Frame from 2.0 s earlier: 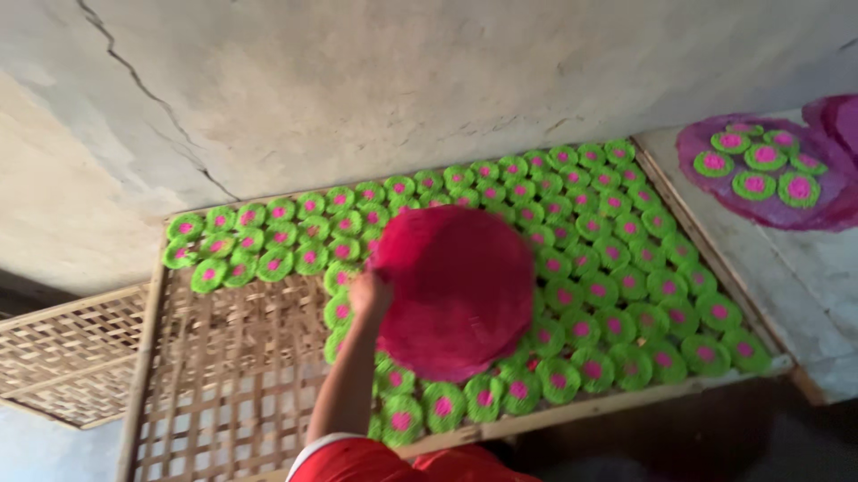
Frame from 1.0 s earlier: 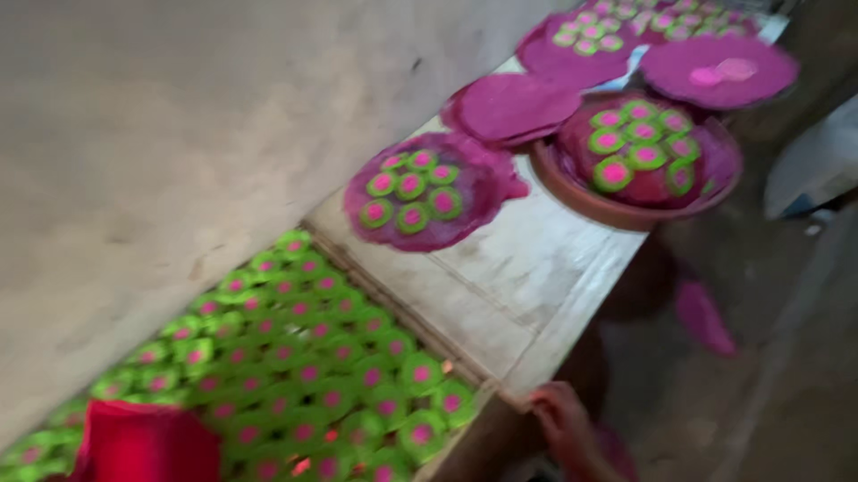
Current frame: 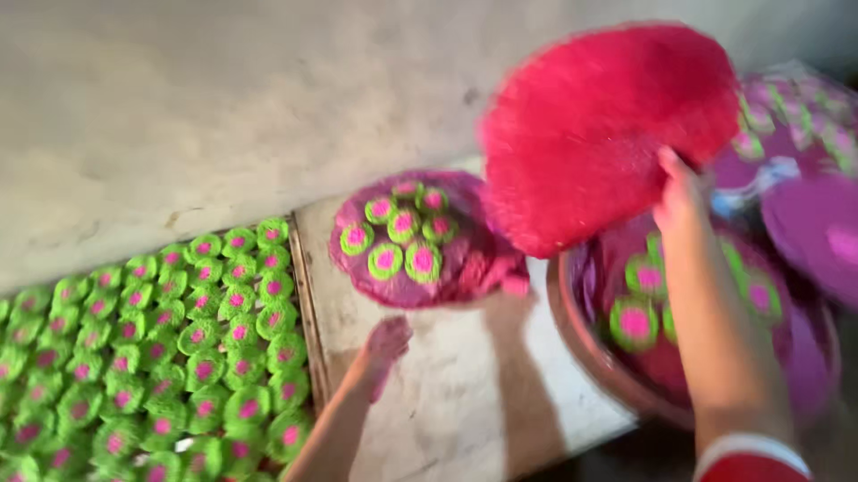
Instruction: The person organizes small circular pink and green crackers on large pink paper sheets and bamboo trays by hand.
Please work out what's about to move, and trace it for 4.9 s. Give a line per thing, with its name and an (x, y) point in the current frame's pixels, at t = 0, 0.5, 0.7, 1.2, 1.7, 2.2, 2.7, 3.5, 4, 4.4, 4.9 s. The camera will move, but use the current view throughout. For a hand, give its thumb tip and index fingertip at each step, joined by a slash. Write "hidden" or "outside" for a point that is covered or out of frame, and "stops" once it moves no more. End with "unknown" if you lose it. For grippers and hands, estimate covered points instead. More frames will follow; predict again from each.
round red sheet: (606, 134) (544, 181) (544, 181) (544, 181) (544, 181) (544, 181) hidden hidden hidden hidden hidden
round printed purple-pink sheet: (405, 234) (381, 238) (380, 241) (393, 231) (419, 255) (449, 347) (220, 449) outside outside outside outside
round bright pink sheet: hidden hidden hidden (464, 274) (471, 315) (477, 435) outside outside outside outside hidden
green and pink cracker: hidden (325, 245) (325, 245) (335, 241) (355, 277) (385, 332) outside outside outside outside outside
green and pink cracker: hidden (350, 215) (350, 215) (361, 211) (357, 249) (430, 317) (101, 454) outside outside outside outside
green and pink cracker: hidden (378, 194) (378, 194) (388, 191) (400, 231) (470, 303) (170, 417) outside outside stops
green and pink cracker: hidden (353, 268) (353, 268) (364, 260) (390, 303) (397, 375) outside outside outside stops
green and pink cracker: hidden (370, 232) (370, 232) (384, 228) (409, 256) (439, 359) outside outside outside stops
green and pink cracker: hidden (401, 207) (401, 207) (413, 205) (431, 202) (485, 341) (209, 382) outside outside stops
green and pink cracker: hidden (389, 269) (389, 269) (404, 264) (439, 271) (434, 409) outside outside outside stops
green and pink cracker: hidden (406, 235) (406, 235) (422, 232) (450, 229) (475, 392) (219, 461) outside outside stops
left hand: (392, 328)/(398, 315) (371, 281)/(363, 286) (369, 287)/(361, 288) (380, 265)/(365, 268) (353, 328)/(344, 313) (392, 413)/(384, 397) outside outside outside outside outside
right hand: (658, 153)/(678, 138) (528, 162)/(525, 161) (438, 189)/(440, 180) (419, 191)/(426, 185) (473, 217)/(464, 215) (483, 324)/(481, 321) (337, 359)/(331, 360) outside outside outside outside

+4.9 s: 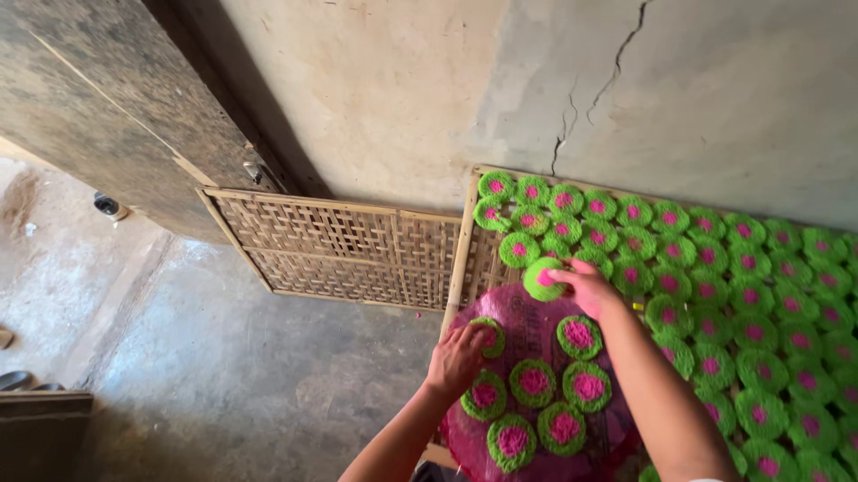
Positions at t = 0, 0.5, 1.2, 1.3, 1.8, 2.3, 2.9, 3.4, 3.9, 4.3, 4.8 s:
round printed purple-pink sheet: (539, 382) (539, 382) (539, 382) (560, 389) (549, 379) (560, 390) (507, 353) (518, 358) stops
green and pink cracker: (487, 337) (488, 336) (643, 315) (638, 297) (651, 298) stops
green and pink cracker: (544, 278) (487, 255) (511, 244) stops
green and pink cracker: (579, 336) (579, 336) (579, 336) (579, 336) (597, 330) (604, 328) (640, 331) (650, 332) stops
green and pink cracker: (532, 383) (532, 383) (532, 383) (532, 383) (532, 383) (532, 383) (532, 383) (532, 383) (534, 368) (533, 362) (613, 406)
green and pink cracker: (586, 386) (586, 386) (586, 386) (586, 386) (586, 386) (586, 386) (586, 386) (569, 344) (585, 346) (640, 376) (650, 368)
green and pink cracker: (562, 427) (562, 427) (562, 427) (562, 427) (562, 427) (562, 427) (562, 427) (562, 427) (562, 427) (562, 427) (582, 406)
left hand: (480, 353)/(487, 331) (476, 334)/(475, 327) (507, 340)/(501, 301) (503, 342)/(495, 304) (490, 330)/(483, 309) (506, 344)/(501, 318) (435, 319)/(435, 313) (456, 338)/(450, 316) (510, 354)/(509, 336) (525, 361)/(517, 347) (561, 409)/(568, 376)
right hand: (551, 270)/(549, 264) (498, 250)/(501, 227) (643, 310)/(649, 307) (644, 300)/(655, 293) (574, 332)/(590, 319) (605, 336)/(611, 333) (648, 337)/(654, 330) (544, 353)/(560, 343) (591, 344)/(588, 345) (637, 375)/(664, 370) (614, 411)/(610, 400)

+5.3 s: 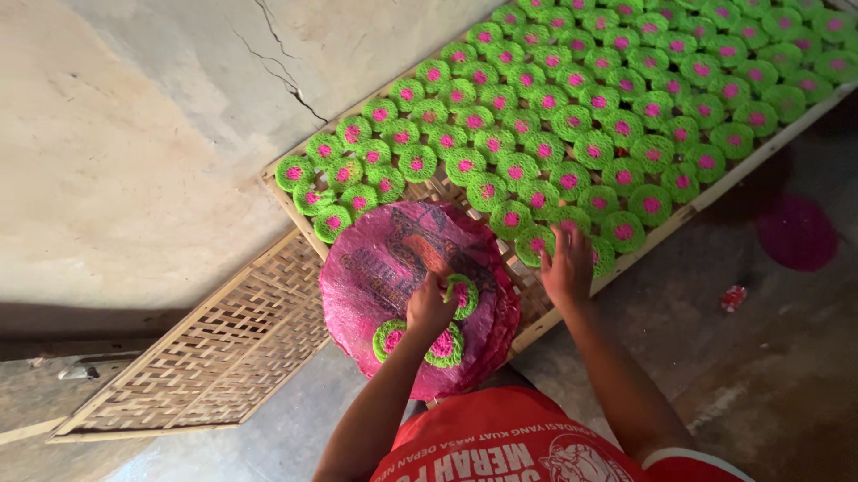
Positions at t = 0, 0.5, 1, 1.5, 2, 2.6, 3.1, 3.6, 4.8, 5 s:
round printed purple-pink sheet: (416, 295) (416, 295) (425, 286) (425, 279) (412, 303) (402, 295) (394, 305) (398, 308) (509, 137) (578, 100)
green and pink cracker: (393, 340) (393, 340) (393, 340) (393, 340) (393, 340) (393, 340) (399, 261) (438, 206) (448, 203) (450, 202)
green and pink cracker: (442, 344) (442, 344) (442, 344) (427, 332) (446, 201) (436, 175) stops
green and pink cracker: (460, 296) (542, 284) (552, 269) stops
left hand: (460, 299)/(445, 284) (483, 317)/(475, 300) (376, 351)/(386, 346) (403, 360)/(389, 340) (383, 380)/(369, 357) (373, 365)/(362, 348) (369, 375)/(356, 357) (366, 379)/(356, 361) (361, 388)/(341, 362) (370, 387)/(342, 358)
right hand: (541, 256)/(552, 237) (556, 283)/(555, 275) (550, 270)/(554, 248) (456, 334)/(452, 323) (457, 192)/(454, 188) (379, 279)/(372, 262) (435, 243)/(431, 239) (456, 194)/(461, 174) (574, 114)/(580, 107) (612, 115)/(616, 108)

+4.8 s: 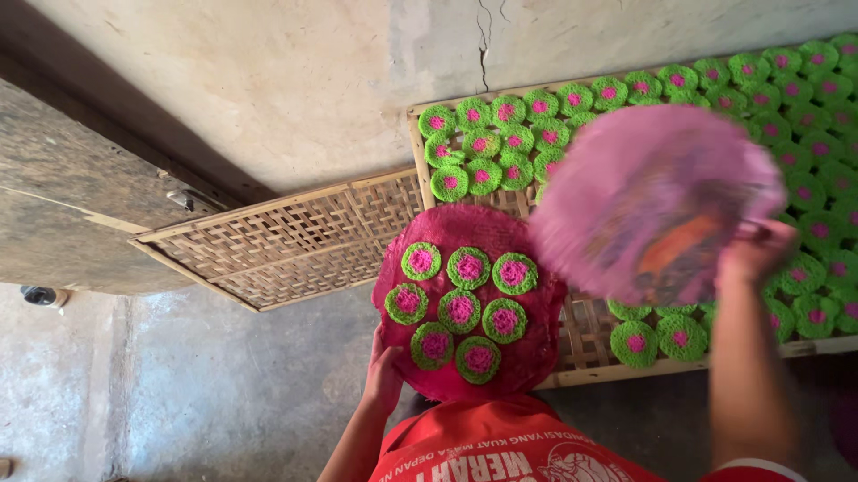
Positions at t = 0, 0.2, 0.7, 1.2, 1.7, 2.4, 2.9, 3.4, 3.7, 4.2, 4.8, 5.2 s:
round printed purple-pink sheet: (660, 204) (754, 207) (742, 215) stops
round bright pink sheet: (469, 301) (472, 298) (476, 301) (470, 301) (476, 299) (482, 302) (479, 299) (480, 300) (479, 301) (483, 303) (491, 298) (495, 301)
green and pink cracker: (513, 273) (513, 273) (518, 273) (560, 256) (583, 265) (593, 270) stops
green and pink cracker: (468, 268) (468, 268) (468, 268) (468, 268) (468, 268) (477, 258) (473, 254) (479, 256) (540, 242) (603, 307) (596, 306) (596, 306)
green and pink cracker: (421, 261) (421, 261) (421, 261) (421, 261) (421, 261) (421, 261) (421, 261) (421, 261) (421, 261) (421, 261) (448, 243) (452, 242)
left hand: (400, 349)/(391, 316) (407, 353)/(394, 313) (411, 352)/(397, 312) (407, 351)/(393, 313) (411, 350)/(399, 312) (422, 352)/(410, 309) (419, 350)/(407, 309) (419, 350)/(408, 308) (416, 349)/(405, 308) (407, 334)/(407, 311) (415, 286)/(431, 274) (415, 278)/(438, 266)
right hand: (742, 217)/(753, 215) (781, 239)/(791, 235) (511, 284)/(517, 267) (574, 250)/(568, 251) (586, 266)/(599, 243) (471, 273)/(483, 259) (480, 266)/(484, 257) (481, 264)/(490, 258) (542, 241)/(548, 231) (606, 301)/(619, 291) (447, 261)/(458, 244) (455, 255)/(457, 249)

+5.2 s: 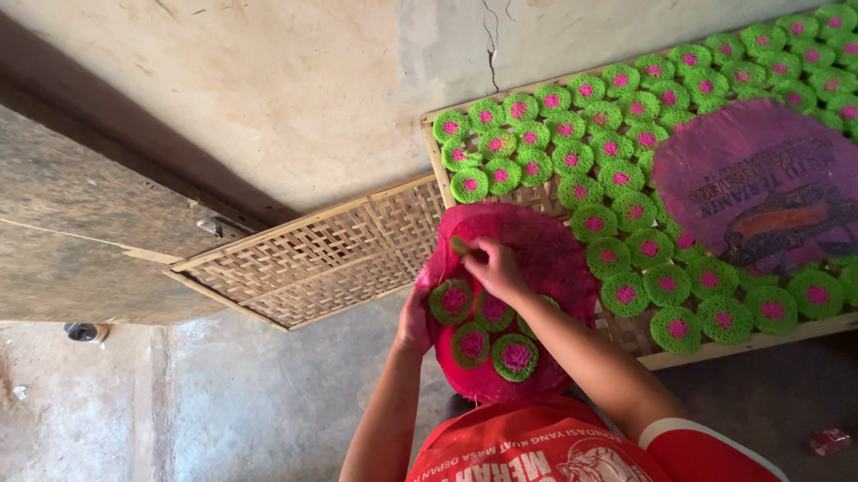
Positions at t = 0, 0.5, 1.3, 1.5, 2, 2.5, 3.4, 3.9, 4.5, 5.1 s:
round bright pink sheet: (509, 300) (498, 304) (487, 301) (477, 298) (515, 271) (725, 241) (462, 313) (471, 309) (442, 312) (466, 322)
green and pink cracker: (461, 246) (575, 255) (600, 344) stops
green and pink cracker: (450, 300) (450, 300) (439, 303) (429, 303) (477, 280) (679, 233) (535, 197) (505, 205) (515, 202) (515, 202)
green and pink cracker: (493, 309) (493, 309) (486, 308) (476, 306) (521, 282) (716, 243) (468, 321) (461, 322) (459, 300) (482, 218)
green and pink cracker: (533, 316) (533, 316) (533, 316) (522, 314) (581, 292) (771, 252) (510, 305) (500, 307) (475, 320) (478, 309)
green and pink cracker: (515, 356) (515, 356) (507, 357) (498, 355) (552, 338) (744, 295) (508, 352) (501, 355) (491, 354) (487, 359)
green and pink cracker: (471, 344) (471, 344) (463, 345) (453, 344) (497, 329) (679, 284) (462, 370) (459, 372) (455, 376) (448, 384)
left hand: (428, 285)/(449, 272) (411, 296)/(435, 285) (408, 310)/(426, 302) (395, 314)/(412, 306) (423, 298)/(437, 286) (628, 240)/(626, 237) (398, 369)/(412, 354) (438, 354)/(440, 350) (422, 359)/(438, 344) (441, 364)/(442, 354)
right hand: (465, 259)/(467, 253) (591, 258)/(588, 249) (554, 297)/(575, 284) (545, 291)/(562, 285) (611, 270)/(609, 272) (789, 228)/(805, 210) (540, 193)/(538, 195) (510, 205)/(515, 181) (469, 308)/(464, 308) (491, 211)/(490, 200)

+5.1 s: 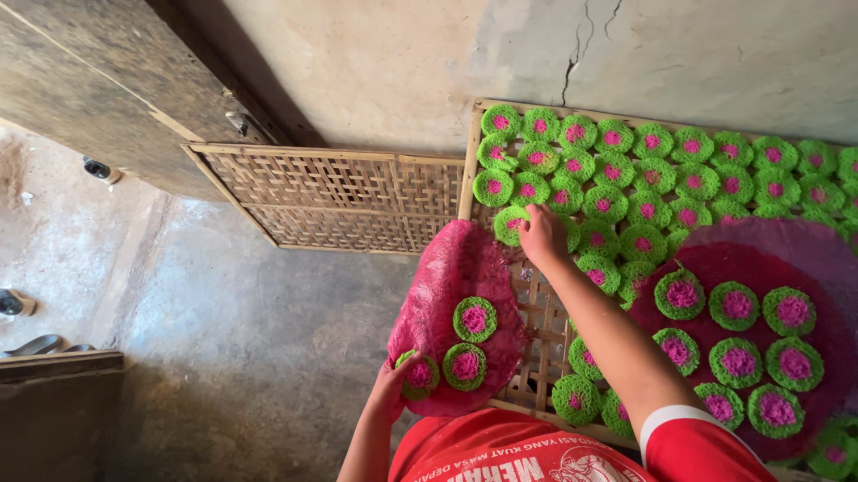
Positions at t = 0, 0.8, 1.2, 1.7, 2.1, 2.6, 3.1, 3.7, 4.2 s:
round bright pink sheet: (456, 321) (417, 300) (397, 304) (380, 280) (408, 247) (409, 279) (430, 268) (345, 271) (438, 261)
green and pink cracker: (475, 319) (466, 294) (486, 220) stops
green and pink cracker: (464, 366) (446, 357) (427, 339) (445, 301) (487, 316) (547, 265) (561, 271) stops
green and pink cracker: (416, 374) (402, 358) (386, 358) (413, 324) (436, 325) (419, 318) (494, 312) (508, 254) (525, 258)
left hand: (417, 355)/(420, 343) (388, 335)/(406, 321) (366, 339)/(380, 325) (394, 306)/(409, 298) (424, 301)/(430, 288) (395, 306)/(404, 293) (462, 310)/(472, 307) (319, 310)/(306, 281) (482, 323)/(487, 302)
right hand: (522, 220)/(526, 208) (470, 285)/(466, 285) (491, 218)/(492, 206) (454, 292)/(447, 286) (495, 304)/(487, 295) (551, 265)/(555, 243) (485, 321)/(471, 310) (514, 260)/(522, 240) (503, 287)/(503, 256)

